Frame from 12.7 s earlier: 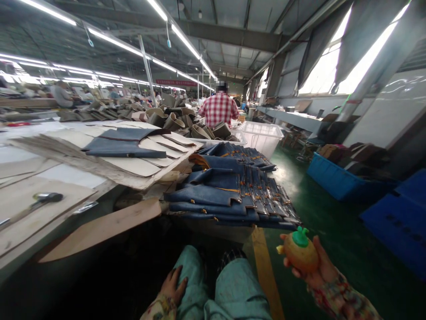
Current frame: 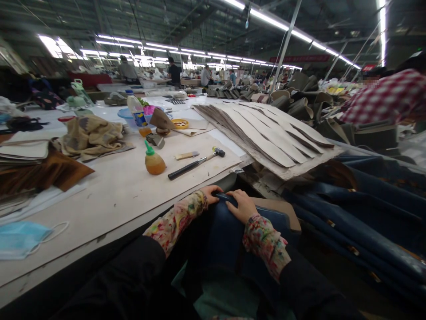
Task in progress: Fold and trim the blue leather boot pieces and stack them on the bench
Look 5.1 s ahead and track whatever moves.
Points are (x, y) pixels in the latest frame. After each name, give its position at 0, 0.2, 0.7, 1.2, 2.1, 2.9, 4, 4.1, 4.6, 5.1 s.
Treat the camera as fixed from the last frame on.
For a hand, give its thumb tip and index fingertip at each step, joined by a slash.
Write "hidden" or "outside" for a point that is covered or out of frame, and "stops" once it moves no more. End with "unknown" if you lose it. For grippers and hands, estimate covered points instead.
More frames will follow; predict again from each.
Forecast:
blue leather boot piece: (230, 240) (230, 241) (231, 240) (232, 241) (231, 236) (227, 247) (234, 267) (236, 268) (241, 269) (230, 270)
left hand: (218, 200)/(222, 193) (217, 199)/(225, 195) (219, 199)/(224, 197) (218, 200)/(224, 199) (217, 205)/(214, 204) (221, 212)/(219, 214) (226, 251)/(220, 248) (224, 250)/(219, 246) (215, 247)/(212, 241) (202, 256)/(201, 246)
right hand: (228, 203)/(227, 195) (229, 204)/(227, 197) (230, 203)/(226, 198) (230, 204)/(226, 200) (231, 209)/(227, 199) (232, 229)/(227, 214) (236, 252)/(232, 251) (250, 245)/(245, 244) (276, 276)/(274, 262) (272, 263)/(273, 255)

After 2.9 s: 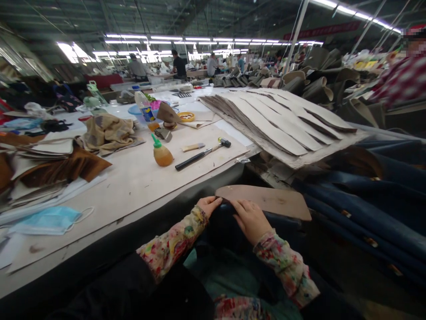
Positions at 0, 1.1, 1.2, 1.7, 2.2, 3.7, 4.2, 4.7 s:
blue leather boot piece: (232, 233) (238, 251) (240, 252) (246, 253) (234, 253) (206, 157) (269, 202) (270, 218)
left hand: (225, 200)/(224, 203) (230, 236)/(225, 233) (228, 235)/(224, 232) (219, 232)/(217, 227) (207, 239)/(206, 231) unknown
right hand: (236, 216)/(232, 202) (240, 237)/(237, 237) (254, 231)/(250, 231) (282, 262)/(281, 249) (278, 250)/(279, 242) (260, 121)/(262, 117) (303, 183)/(312, 185) (312, 216)/(307, 207)

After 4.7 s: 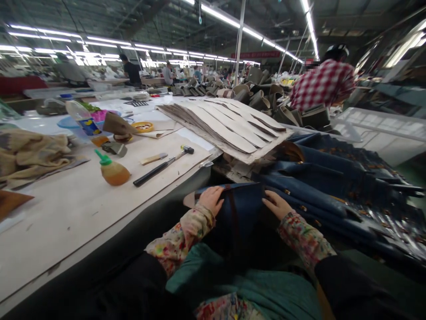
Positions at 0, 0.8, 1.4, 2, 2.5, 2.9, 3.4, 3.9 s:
blue leather boot piece: (234, 212) (231, 208) (235, 209) (239, 205) (240, 201) (231, 203) (228, 209) (228, 211)
small black-handled hammer: (165, 164) (165, 164) (165, 164) (165, 164) (165, 164) (165, 164) (165, 164) (178, 163)
left hand: (222, 200)/(222, 188) (227, 205)/(226, 195) (234, 205)/(233, 194) (237, 203)/(237, 194) unknown
right hand: (264, 200)/(261, 194) (234, 199)/(228, 194) (239, 199)/(234, 195) (261, 195)/(257, 193) (245, 197)/(248, 193) (249, 196)/(248, 191) (253, 198)/(252, 191) (253, 201)/(253, 192)

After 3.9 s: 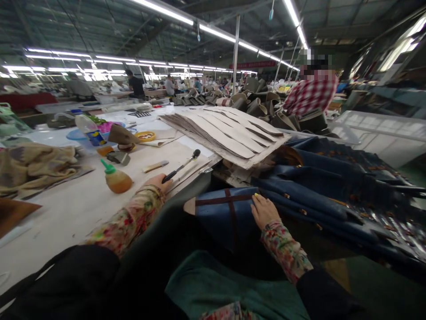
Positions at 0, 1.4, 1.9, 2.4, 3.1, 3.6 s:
blue leather boot piece: (228, 216) (232, 215) (231, 216) (232, 214) (236, 207) (235, 206)
small black-handled hammer: (178, 169) (210, 214) (201, 213) (177, 210) (146, 184) (138, 192)
left hand: (172, 181)/(168, 183) (193, 228)/(191, 230) (185, 232)/(185, 232) (164, 238)/(165, 234) (135, 195)/(131, 189) (100, 218)/(97, 210)
right hand: (253, 205)/(252, 196) (254, 210)/(254, 201) (254, 213)/(255, 203) (254, 212)/(255, 202) (204, 212)/(203, 205) (203, 211)/(204, 208)

